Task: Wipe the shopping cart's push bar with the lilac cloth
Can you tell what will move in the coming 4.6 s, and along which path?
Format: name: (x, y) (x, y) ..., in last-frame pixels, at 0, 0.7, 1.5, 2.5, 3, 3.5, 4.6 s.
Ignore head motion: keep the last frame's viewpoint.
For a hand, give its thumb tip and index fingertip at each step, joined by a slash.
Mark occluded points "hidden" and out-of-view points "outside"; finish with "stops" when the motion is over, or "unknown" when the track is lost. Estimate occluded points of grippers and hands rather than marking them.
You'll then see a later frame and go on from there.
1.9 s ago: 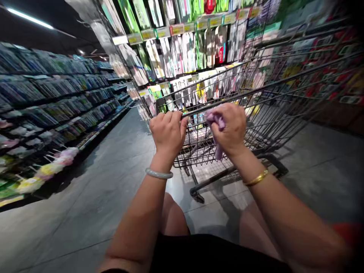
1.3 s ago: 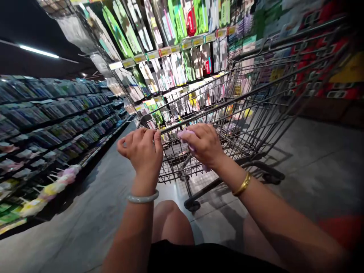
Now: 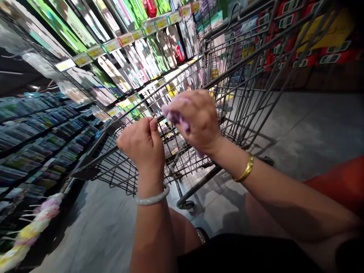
lilac cloth: (179, 121) (178, 119) (171, 126) (167, 142) (169, 150) (168, 152) (170, 145)
black wire shopping cart: (193, 121) (180, 125) (178, 117) (173, 123) (173, 124) (173, 125) (168, 124)
left hand: (155, 120)/(155, 126) (153, 122)/(156, 121) (146, 123)/(147, 111) (152, 124)/(147, 110) (155, 127)/(147, 113) (150, 129)/(145, 115) (146, 132)/(141, 117)
right hand: (177, 116)/(169, 107) (174, 119)/(168, 111) (174, 131)/(164, 129) (172, 145)/(165, 145) (173, 155)/(168, 156) (172, 156)/(166, 156) (172, 148)/(164, 147)

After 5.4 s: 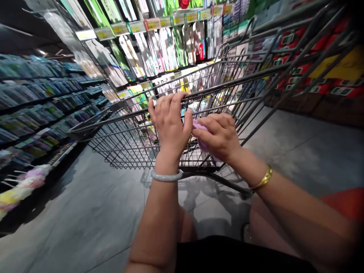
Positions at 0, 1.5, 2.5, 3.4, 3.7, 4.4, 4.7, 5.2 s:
lilac cloth: (199, 130) (238, 99) (220, 120) (210, 132) (203, 138) (215, 130) (202, 137) (203, 138)
left hand: (191, 109)/(190, 95) (181, 107)/(184, 95) (183, 109)/(184, 95) stops
right hand: (200, 130)/(194, 127) (235, 95)/(242, 76) (214, 115)/(216, 102) (205, 127)/(201, 121) (199, 134)/(194, 130) (209, 123)/(207, 115) (199, 133)/(195, 129) (200, 132)/(194, 127)

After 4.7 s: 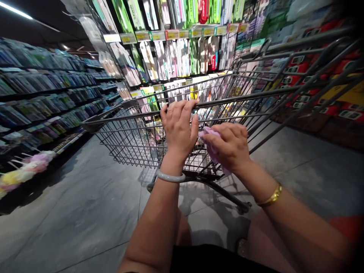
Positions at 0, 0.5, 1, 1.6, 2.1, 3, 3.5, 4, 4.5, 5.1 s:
lilac cloth: (211, 143) (212, 144) (220, 139) (226, 135) (224, 136) (238, 125) (233, 128) (229, 131) (211, 143) (217, 142)
right hand: (208, 139)/(205, 135) (209, 138)/(205, 134) (215, 132)/(212, 125) (226, 126)/(228, 115) (220, 131)/(223, 121) (235, 120)/(242, 108) (233, 122)/(238, 111) (226, 126)/(230, 115) (207, 140)/(204, 136) (214, 134)/(213, 130)

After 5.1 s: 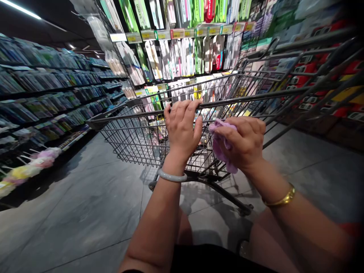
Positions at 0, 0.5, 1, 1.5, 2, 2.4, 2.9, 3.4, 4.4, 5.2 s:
lilac cloth: (221, 142) (230, 136) (222, 142) (219, 143) (222, 141) (221, 141) (218, 144) (219, 144) (231, 132) (218, 133)
left hand: (201, 116)/(201, 102) (200, 117)/(200, 104) (200, 117)/(200, 103) (200, 117)/(200, 103) (199, 117)/(200, 103) (199, 117)/(199, 103) (199, 117)/(198, 103) (198, 118)/(197, 103) (195, 118)/(195, 104) (188, 119)/(189, 106)
right hand: (219, 133)/(218, 129) (225, 129)/(226, 121) (218, 134)/(215, 129) (215, 135)/(213, 132) (219, 134)/(217, 129) (218, 135)/(215, 130) (215, 135)/(211, 132) (214, 136)/(213, 131) (226, 124)/(225, 116) (217, 132)/(211, 125)

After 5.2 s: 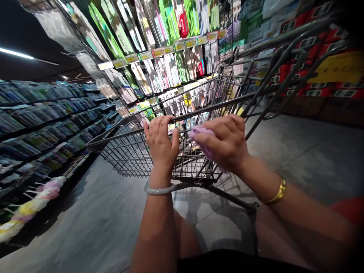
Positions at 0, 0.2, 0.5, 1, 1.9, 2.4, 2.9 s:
lilac cloth: (203, 139) (221, 132) (194, 142) (198, 136) (201, 135) (206, 146) hidden
black wire shopping cart: (188, 135) (184, 136) (180, 136) (179, 137) (178, 140) (176, 142) (169, 139)
left hand: (177, 130)/(175, 118) (171, 132)/(169, 121) (158, 132)/(161, 122) (189, 127)/(193, 114) (180, 126)/(177, 124) (171, 129)/(171, 132) (158, 132)/(161, 141)
right hand: (202, 137)/(195, 133) (215, 128)/(213, 120) (195, 148)/(187, 145) (201, 140)/(195, 137) (205, 142)/(200, 138) (212, 156)/(202, 155) unknown

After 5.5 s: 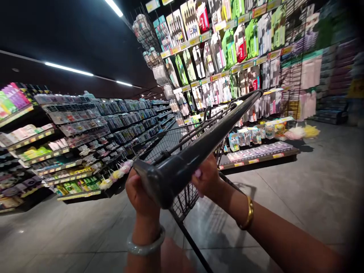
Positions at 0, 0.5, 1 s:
lilac cloth: (198, 177) (197, 156) (197, 151)
right hand: (186, 169)/(182, 162) (193, 147)/(189, 142) (196, 139)/(194, 133)

